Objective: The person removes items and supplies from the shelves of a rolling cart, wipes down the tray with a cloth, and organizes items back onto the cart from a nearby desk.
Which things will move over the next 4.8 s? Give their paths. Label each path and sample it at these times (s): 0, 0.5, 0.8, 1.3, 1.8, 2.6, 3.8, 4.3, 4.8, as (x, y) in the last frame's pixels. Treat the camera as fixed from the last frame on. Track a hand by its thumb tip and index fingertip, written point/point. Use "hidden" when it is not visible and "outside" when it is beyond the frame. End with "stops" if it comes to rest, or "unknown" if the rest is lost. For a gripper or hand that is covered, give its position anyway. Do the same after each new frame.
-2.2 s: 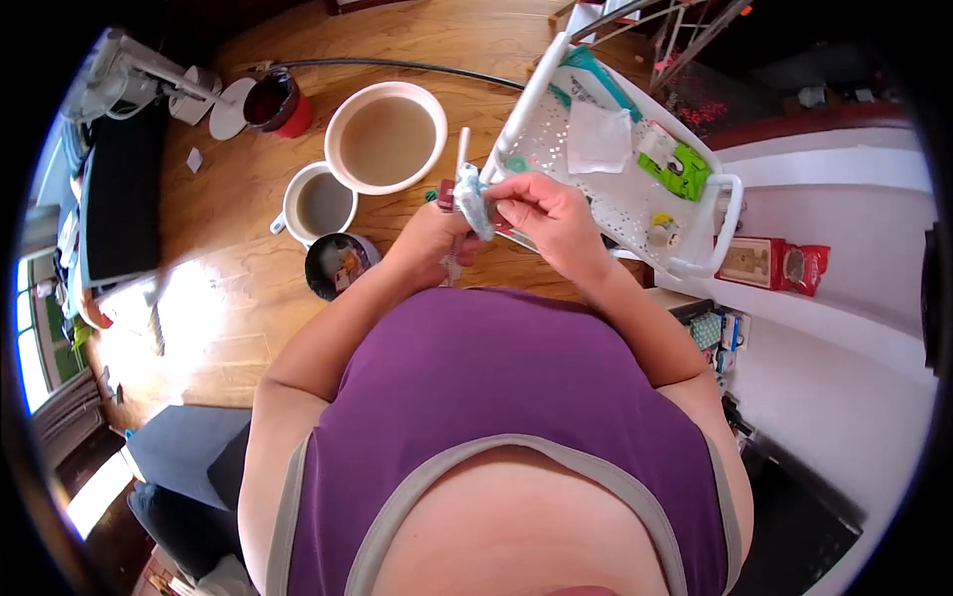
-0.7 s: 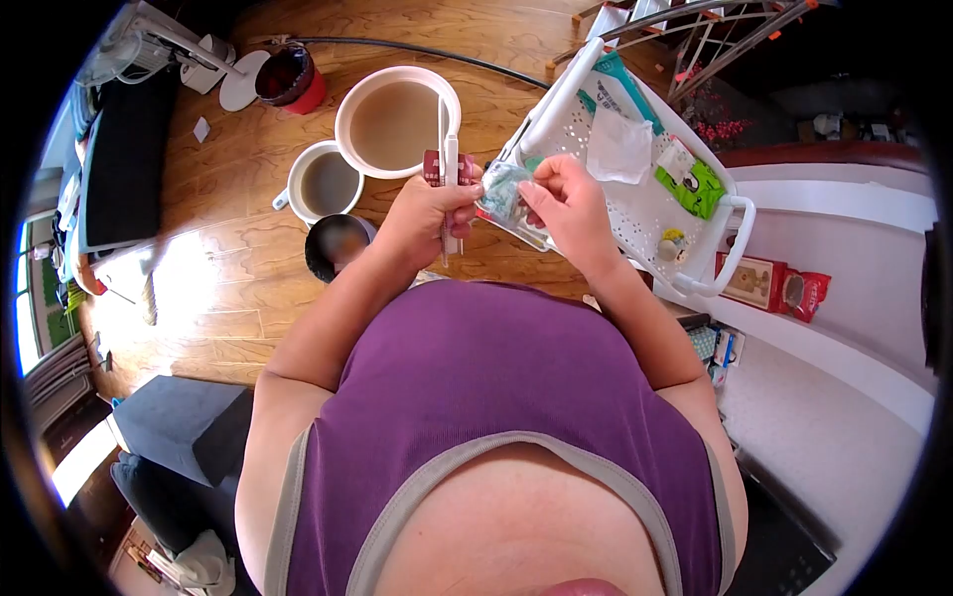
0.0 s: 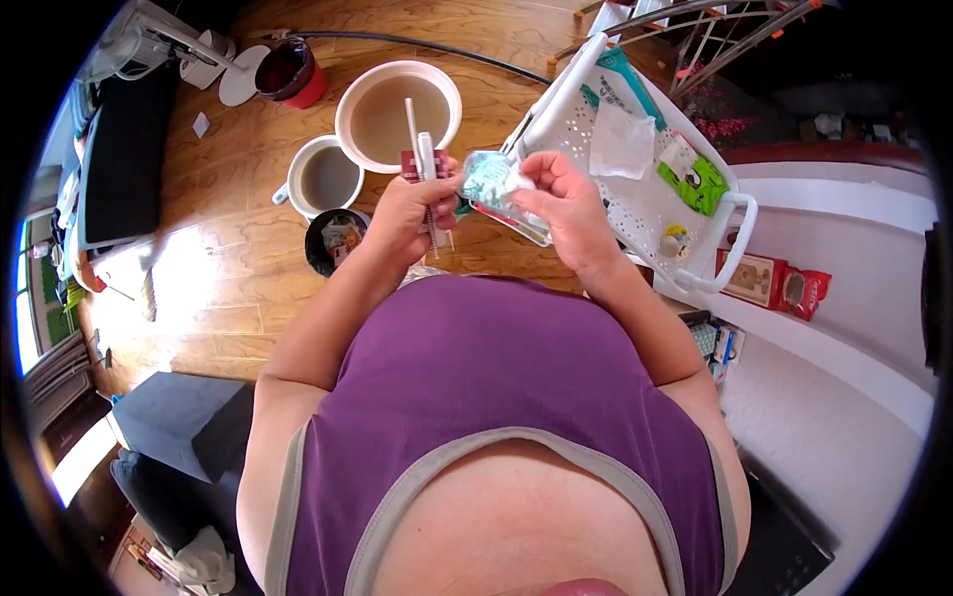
bunch of white combs and toiletries: (424, 171) (294, 218) (261, 262) (261, 269) (270, 259) (287, 218) (354, 183) (375, 163) (383, 169)
pale blue plastic wrapper: (488, 180) (339, 182) (291, 232) (292, 243) hidden hidden hidden hidden hidden
lime green wipes packet: (691, 176) (691, 176) (691, 176) (691, 176) (691, 176) (691, 176) (630, 108) (442, 126) (447, 144)
left hand: (460, 179)/(452, 167) (313, 211)/(307, 209) (277, 247)/(274, 251) (278, 257)/(274, 259) (281, 244)/(278, 245) (296, 204)/(297, 200) (380, 167)/(383, 166) (418, 183)/(404, 165) (423, 197)/(410, 173)
right hand: (521, 194)/(519, 171) (536, 197)/(525, 189) (578, 276)/(578, 270) (588, 295)/(587, 288) (605, 336)/(603, 327) (598, 386)/(591, 379) (659, 164)/(653, 142) (484, 207)/(451, 205) (447, 159)/(446, 130)

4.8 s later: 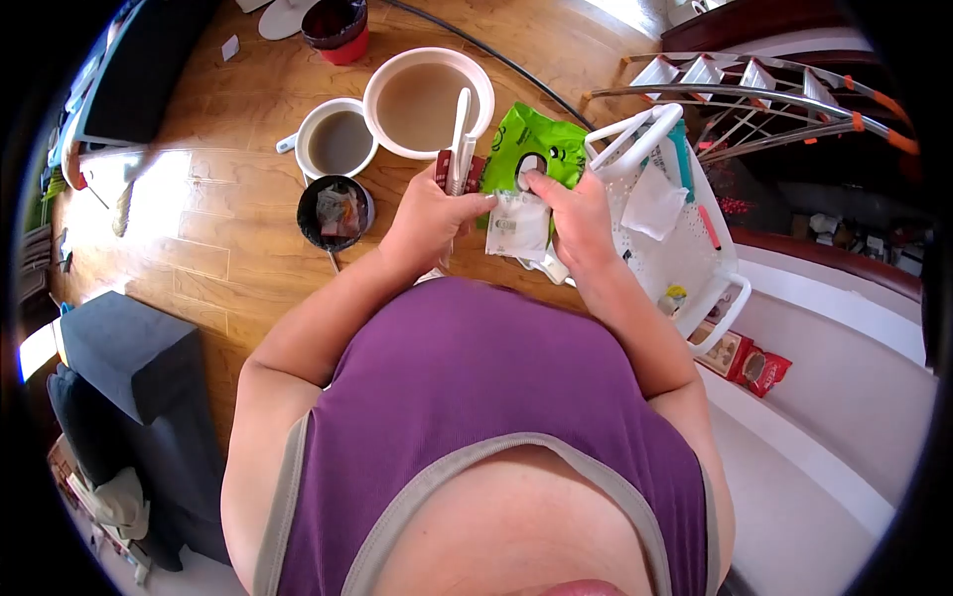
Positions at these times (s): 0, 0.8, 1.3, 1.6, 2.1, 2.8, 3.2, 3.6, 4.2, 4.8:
bunch of white combs and toiletries: (460, 161) (283, 243) (292, 218) (316, 195) (374, 173) (510, 197) (510, 203) (499, 198) (503, 183) (469, 192)
lime green wipes packet: (532, 161) (307, 221) (356, 222) stops
pink utility knife: (709, 226) (709, 226) (709, 226) (709, 226) (694, 229) (557, 220) (521, 228) (499, 223) (502, 208) (474, 205)
large white wipe: (654, 203) (654, 203) (654, 203) (654, 203) (654, 203) (654, 203) (654, 203) (657, 181) (695, 244) (509, 221)
teal wipes packet: (676, 156) (676, 156) (676, 156) (676, 156) (676, 156) (676, 156) (676, 156) (676, 156) (686, 186) (494, 137)
left hand: (495, 204)/(482, 174) (300, 238)/(294, 241) (297, 202)/(303, 203) (324, 175)/(327, 175) (382, 148)/(395, 147) (516, 177)/(534, 194) (521, 182)/(534, 203) (523, 205)/(519, 207) (527, 196)/(524, 198) (497, 187)/(496, 201)
right hand: (529, 176)/(533, 147) (523, 212)/(511, 210) (708, 234)/(714, 224) (706, 242)/(711, 235) (702, 225)/(692, 224) (560, 209)/(552, 218) (624, 200)/(630, 195) (652, 197)/(675, 185) (707, 229)/(700, 210) (523, 213)/(520, 192)

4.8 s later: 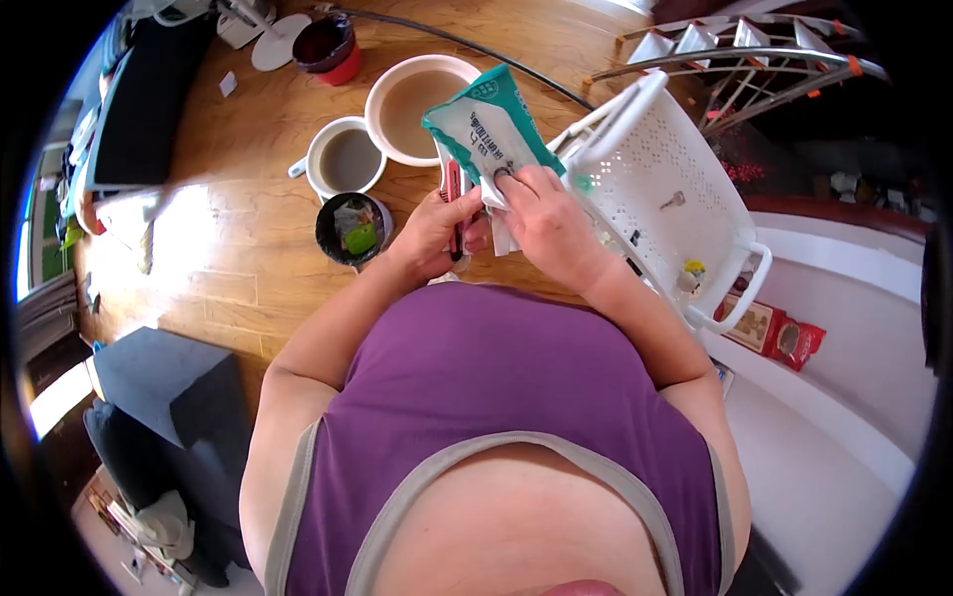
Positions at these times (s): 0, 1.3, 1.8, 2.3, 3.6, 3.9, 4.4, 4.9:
bunch of white combs and toiletries: (451, 194) (307, 265) (356, 207) (338, 216) (347, 203) (354, 205) (375, 198) (380, 197)
pink utility knife: (454, 206) hidden (352, 217) hidden hidden hidden (379, 211) (381, 211)
large white wipe: (499, 216) (446, 200) (423, 225) (431, 236) (716, 275) (705, 291) (740, 273) (726, 281)
teal wipes packet: (488, 134) (355, 226) (355, 226) (355, 226) (355, 226) (355, 226) hidden hidden
small jar with yellow lid: (694, 270) (694, 270) (694, 270) (694, 270) (694, 270) (694, 270) (747, 238) (742, 244)
left hand: (476, 184)/(480, 199) (316, 250)/(319, 254) (377, 212)/(378, 212) (363, 223)/(360, 229) (366, 193)/(364, 193) (372, 195)/(371, 196) (392, 182)/(389, 181) (398, 182)/(394, 181)
right hand: (507, 206)/(501, 185) (433, 193)/(431, 202) (410, 222)/(414, 234) (418, 233)/(418, 240) (732, 248)/(735, 240) (716, 270)/(718, 260) (757, 252)/(757, 221) (766, 252)/(746, 230)

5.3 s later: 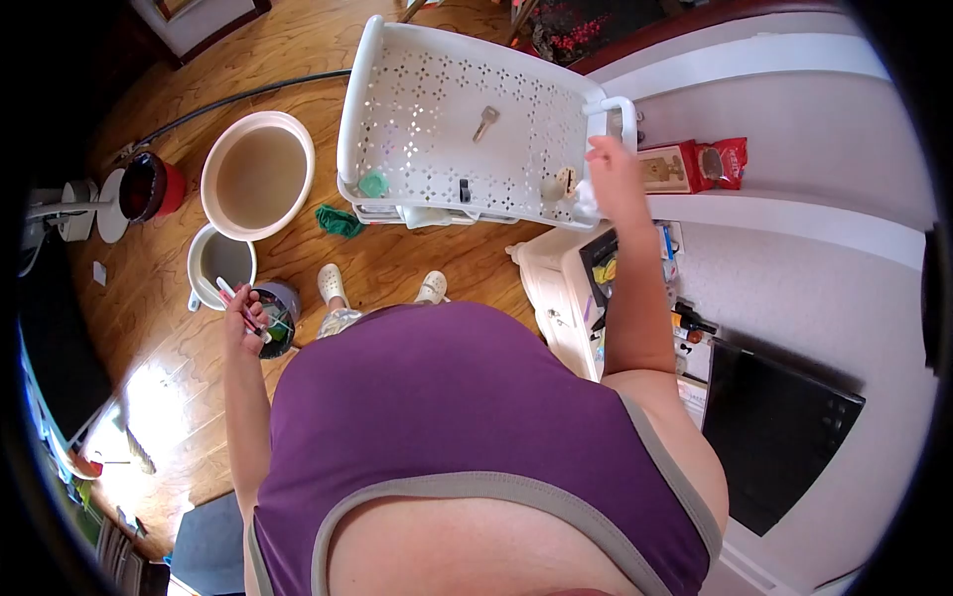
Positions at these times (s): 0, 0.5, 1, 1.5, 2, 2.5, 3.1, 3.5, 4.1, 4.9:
bunch of white combs and toiletries: (241, 308) (241, 311) (238, 311) (240, 310) (237, 310) (240, 307) (237, 310) (236, 306) (276, 258) (290, 245)
pink utility knife: (247, 316) (248, 318) (246, 318) (248, 317) (246, 317) (248, 316) (247, 320) (244, 314) (284, 276) (291, 254)
large white wipe: (585, 198) (566, 206) (577, 198) (571, 206) (561, 212) (591, 204) (536, 215) (502, 215) (408, 292) (382, 282)
flat cream round gadget: (566, 179) (556, 170) (555, 156) (546, 143) (531, 152) (577, 169) hidden hidden hidden hidden
small gray-beige sponge: (551, 189) (551, 189) (551, 189) (551, 189) (551, 189) (551, 189) (518, 175) hidden hidden hidden
small black and silver clipper: (465, 191) (465, 191) (465, 191) (465, 191) (465, 191) (465, 191) (465, 191) (451, 178) (353, 249) hidden
left hand: (245, 286)/(245, 284) (246, 289)/(244, 287) (244, 287)/(245, 284) (248, 288)/(248, 286) (247, 287)/(247, 285) (249, 287)/(249, 287) (249, 290)/(246, 288) (247, 287)/(248, 285) (304, 255)/(311, 247) (307, 252)/(328, 246)
right hand: (599, 154)/(593, 152) (559, 177)/(563, 166) (561, 153)/(563, 156) (565, 144)/(557, 140) (550, 159)/(544, 137) (587, 154)/(588, 147) (508, 176)/(509, 175) (458, 189)/(467, 188) (339, 265)/(349, 255) (317, 306)/(317, 299)

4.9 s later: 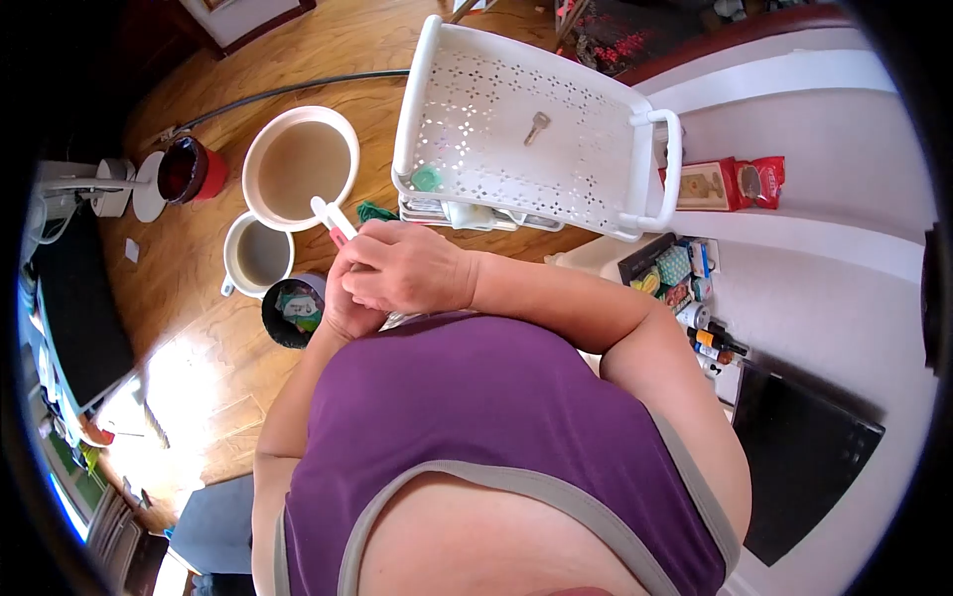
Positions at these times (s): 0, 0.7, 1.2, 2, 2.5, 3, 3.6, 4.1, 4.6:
bunch of white combs and toiletries: (340, 231) (344, 238) (341, 240) (317, 248) (321, 248) (316, 249) (340, 247) (399, 248) hidden
pink utility knife: (340, 240) (340, 241) (338, 244) (316, 253) (321, 254) (316, 257) (341, 254) (396, 252) hidden
large white wipe: (432, 273) (411, 264) (404, 265) (385, 264) (390, 268) (385, 272) (409, 275) (461, 290) hidden
small jar with yellow lid: hidden (386, 275) (385, 276) (367, 278) (374, 280) (368, 286) (394, 289) (442, 304) (481, 318)
flat cream round gadget: hidden (371, 265) (372, 266) (352, 272) (360, 274) (354, 279) hidden hidden hidden
small gray-beige sponge: hidden (356, 282) (357, 282) (341, 286) (347, 289) (341, 293) (365, 293) (412, 297) (460, 298)
small mint green plastic clip: (426, 179) (426, 179) (426, 179) (426, 179) (426, 179) (426, 179) (428, 177) (447, 270) hidden
left hand: (356, 239)/(377, 235) (358, 241)/(375, 233) (361, 245)/(372, 237) (339, 251)/(350, 241) (346, 253)/(356, 244) (340, 255)/(350, 246) (365, 257)/(377, 245) (416, 261)/(438, 253) (487, 274)/(499, 280)
right hand: (364, 291)/(365, 284) (520, 151)/(513, 141) (564, 150)/(566, 145) (550, 133)/(548, 127) (542, 130)/(531, 122) (427, 161)/(426, 157) (435, 172)/(430, 167) (456, 255)/(459, 255) (556, 322)/(562, 304)

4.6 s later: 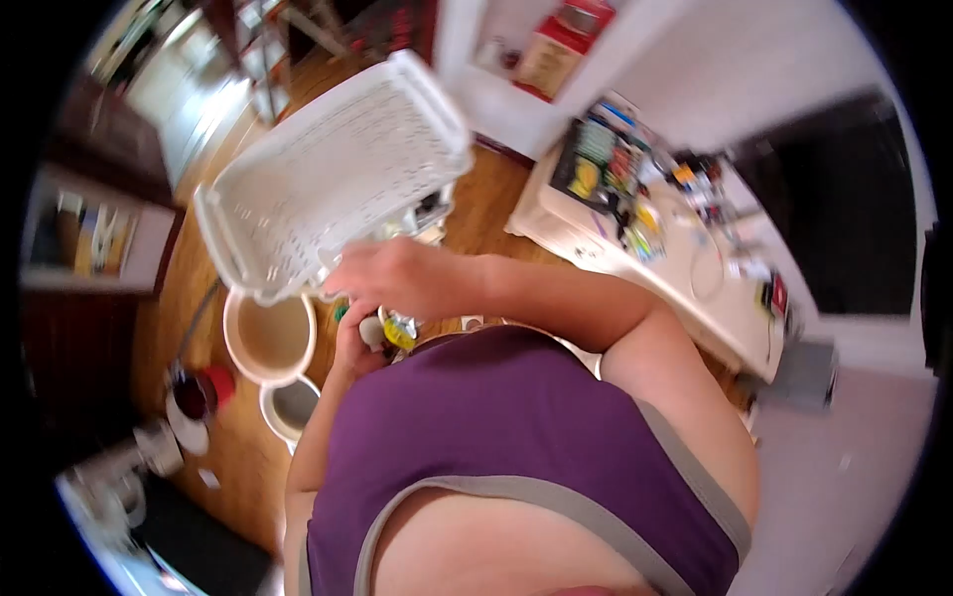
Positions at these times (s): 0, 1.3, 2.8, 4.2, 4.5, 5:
bunch of white combs and toiletries: hidden (609, 366) (257, 365) (204, 308) stops
large white wipe: hidden hidden (313, 374) (251, 305) stops
small jar with yellow lid: (398, 334) (590, 416) (319, 395) (257, 321) stops
small gray-beige sponge: (371, 332) (593, 394) (290, 397) (234, 331) stops
small mint green plastic clip: hidden (598, 385) (293, 361) (234, 295) stops
blue cloth: hidden (657, 448) (322, 146) (267, 212) (251, 184) (332, 116)
left hand: (370, 300)/(388, 295) (608, 376)/(609, 378) (276, 370)/(282, 348) (219, 303)/(225, 288) stops
right hand: (359, 305)/(344, 292) (650, 381)/(656, 375) (415, 107)/(409, 90) (280, 221)/(261, 223) (269, 203)/(244, 195) (358, 122)/(344, 116)

